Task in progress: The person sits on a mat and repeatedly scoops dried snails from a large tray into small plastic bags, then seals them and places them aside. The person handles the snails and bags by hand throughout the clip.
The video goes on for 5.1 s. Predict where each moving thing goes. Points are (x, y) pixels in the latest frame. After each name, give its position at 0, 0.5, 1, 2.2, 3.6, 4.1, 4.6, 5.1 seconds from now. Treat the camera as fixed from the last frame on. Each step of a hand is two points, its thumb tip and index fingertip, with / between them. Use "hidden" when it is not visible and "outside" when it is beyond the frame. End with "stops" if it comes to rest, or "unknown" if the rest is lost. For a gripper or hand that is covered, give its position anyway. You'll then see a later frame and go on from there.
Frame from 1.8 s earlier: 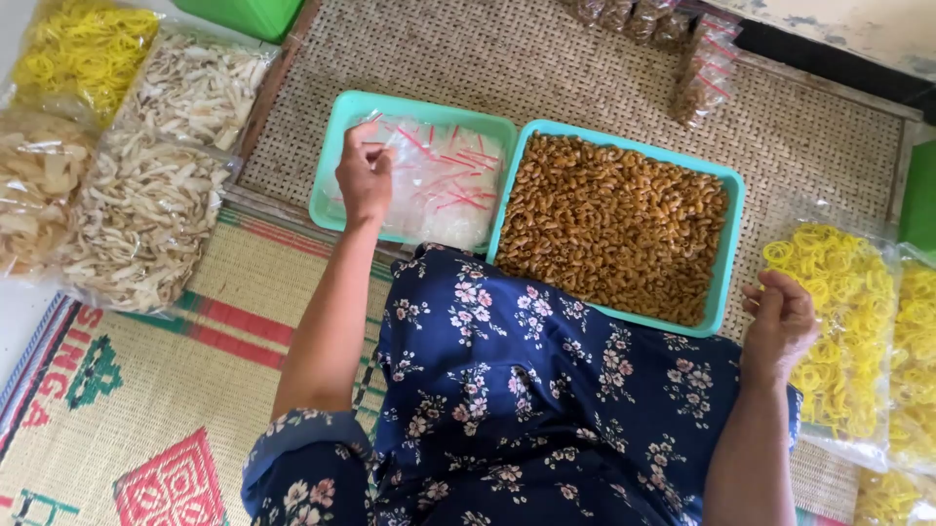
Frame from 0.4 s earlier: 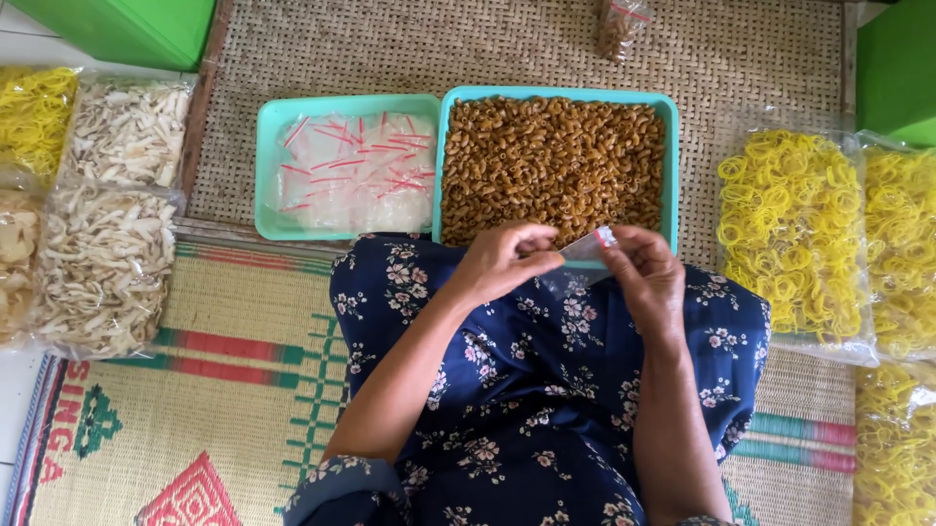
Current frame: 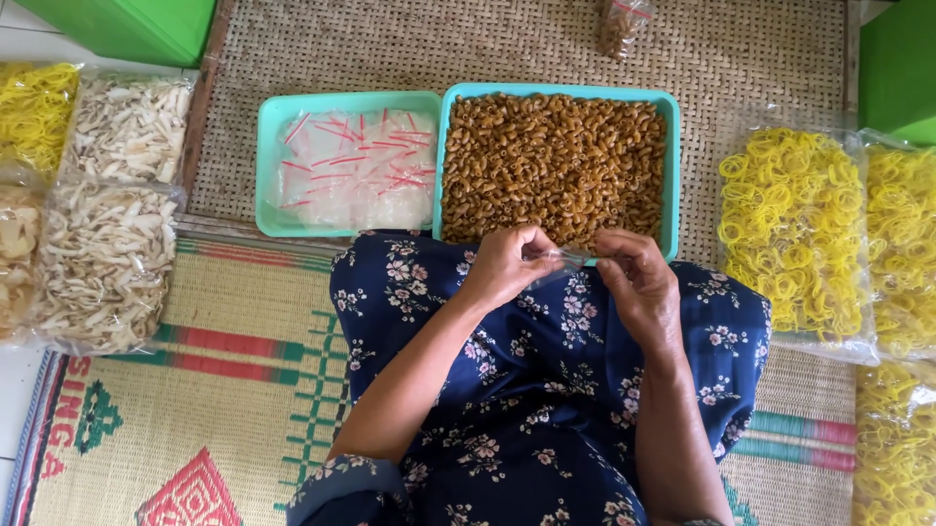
small clear zip bag with red seal: (573, 259) (564, 266) (570, 274) (539, 176) (545, 175) (556, 173) stops
left hand: (563, 263)/(556, 253) (559, 273)/(554, 263) (528, 282)/(537, 278) (521, 186)/(528, 191) (538, 188)/(539, 198) (542, 178)/(547, 187) (540, 184)/(549, 189) (547, 185)/(550, 193)
right hand: (598, 260)/(603, 240) (561, 286)/(564, 274) (602, 270)/(605, 263) (631, 212)/(643, 176) (552, 174)/(544, 163) (616, 248)/(628, 213) (578, 234)/(580, 215) (603, 210)/(600, 200)

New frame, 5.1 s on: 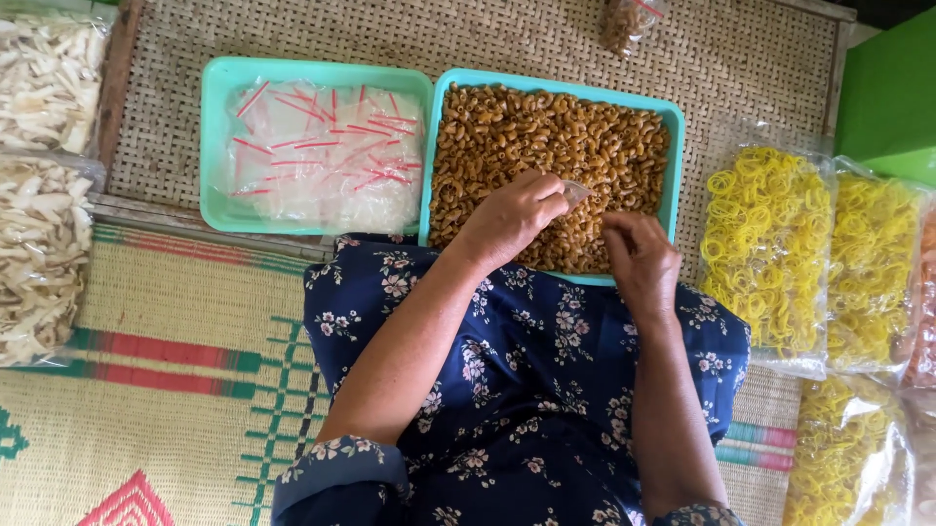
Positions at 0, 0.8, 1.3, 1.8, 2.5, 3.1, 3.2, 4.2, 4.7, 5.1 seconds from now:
right hand: (608, 228)/(606, 217) (593, 270)/(615, 227) (573, 236)/(587, 204) (610, 217)/(608, 209) (605, 259)/(636, 209) (593, 224)/(591, 206) (599, 225)/(593, 210) (621, 212)/(621, 185) (594, 239)/(601, 211) (594, 233)/(595, 222)

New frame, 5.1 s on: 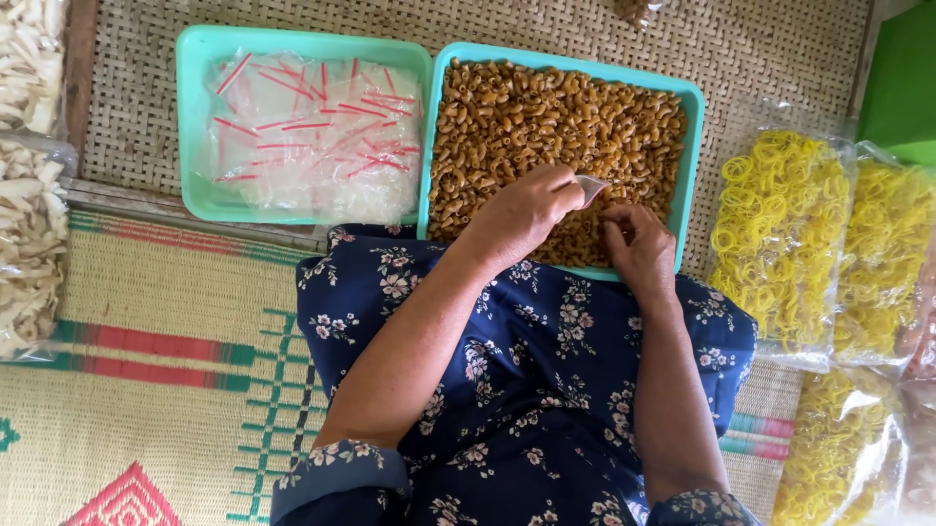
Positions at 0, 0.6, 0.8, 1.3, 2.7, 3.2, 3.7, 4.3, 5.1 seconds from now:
small clear zip bag with red seal: (589, 190) (587, 191) (588, 188) (587, 190) (589, 191) (587, 193) (592, 201) (607, 233) (589, 190)
left hand: (561, 198)/(576, 205) (568, 202)/(580, 206) (567, 200)/(578, 204) (562, 196)/(574, 208) (567, 201)/(582, 202) (565, 202)/(574, 210) (575, 206)/(579, 222) (597, 229)/(586, 255) (571, 198)/(572, 206)
right hand: (604, 224)/(606, 213) (621, 199)/(628, 180) (609, 255)/(628, 209) (589, 227)/(596, 200) (589, 249)/(607, 201) (605, 223)/(597, 209) (606, 200)/(603, 171) (692, 280)/(706, 253) (598, 266)/(604, 259)

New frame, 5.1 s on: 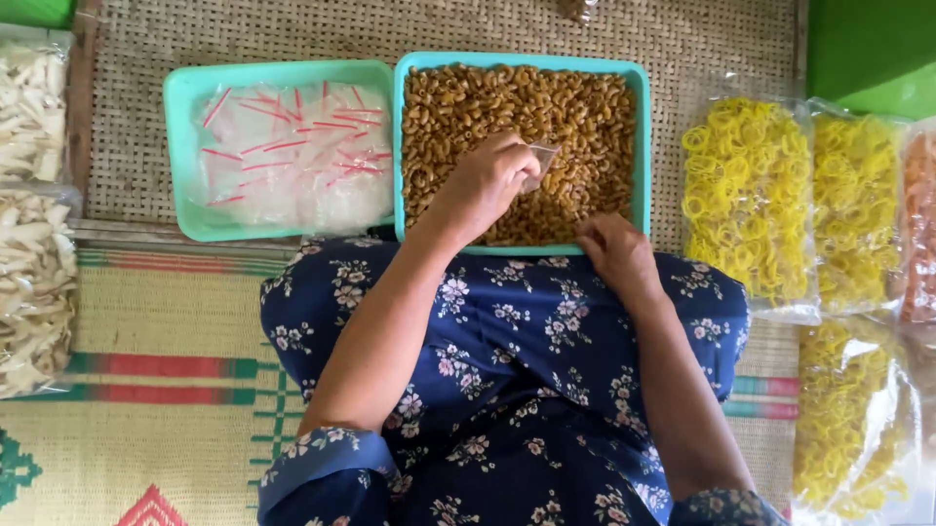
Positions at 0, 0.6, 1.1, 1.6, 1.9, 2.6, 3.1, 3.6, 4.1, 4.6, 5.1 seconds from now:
small clear zip bag with red seal: (538, 162) (538, 163) (540, 174) (537, 186) (540, 188) (540, 187) (541, 181) stops
left hand: (524, 173)/(526, 180) (522, 175)/(527, 180) (525, 186)/(529, 192) (518, 198)/(521, 205) (523, 199)/(526, 208) (522, 195)/(526, 204) (519, 192)/(528, 199) (520, 192)/(527, 200) (518, 188)/(531, 196) (517, 192)/(526, 198) (519, 193)/(523, 202)
right hand: (574, 241)/(579, 233) (535, 223)/(542, 185) (552, 224)/(548, 216) (559, 222)/(557, 212) (553, 230)/(551, 214) (571, 194)/(568, 180) (591, 231)/(600, 192) (563, 225)/(559, 214) (565, 168)/(556, 161) (590, 200)/(605, 157) (578, 205)/(573, 189)

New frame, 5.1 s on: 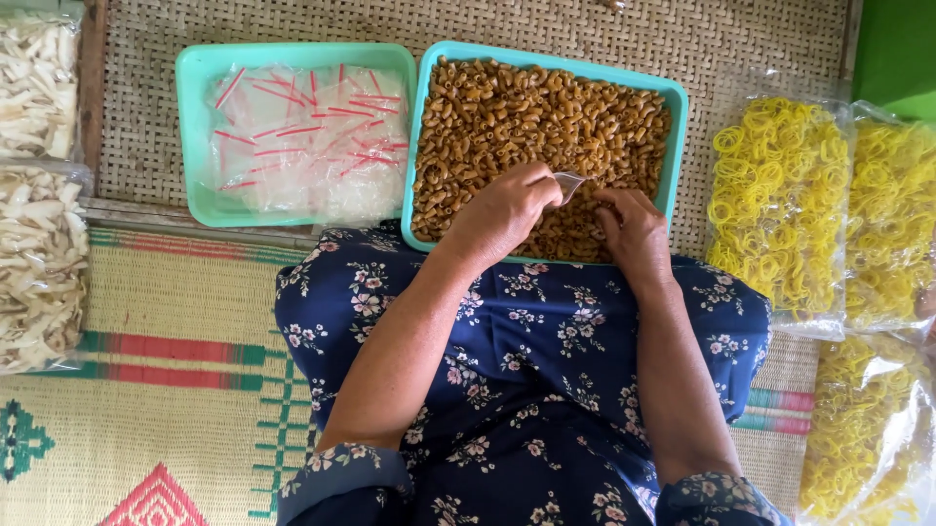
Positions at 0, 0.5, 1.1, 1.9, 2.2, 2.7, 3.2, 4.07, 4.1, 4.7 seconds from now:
right hand: (600, 211)/(597, 193) (598, 217)/(596, 209) (596, 222)/(592, 211) (608, 238)/(617, 198) (578, 255)/(591, 211) (586, 227)/(580, 220) (573, 178)/(568, 161) (578, 229)/(578, 205) (579, 227)/(578, 205) (583, 189)/(575, 174)

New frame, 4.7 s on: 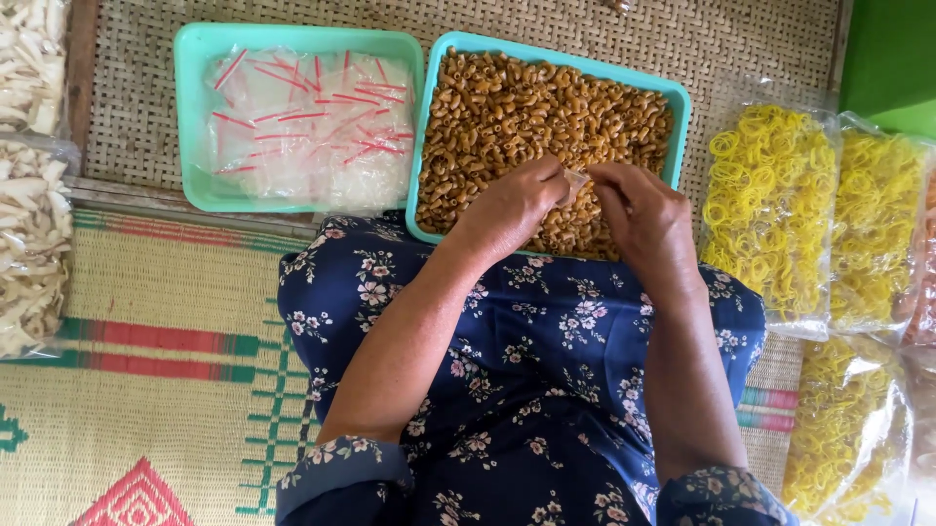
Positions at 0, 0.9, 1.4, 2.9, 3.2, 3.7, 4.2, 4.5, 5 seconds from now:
right hand: (594, 186)/(587, 170) (575, 228)/(583, 192) (595, 217)/(586, 204) (581, 223)/(585, 201) (596, 220)/(587, 201) (579, 183)/(572, 155) (581, 254)/(603, 207) (577, 231)/(584, 198) (592, 225)/(588, 205)

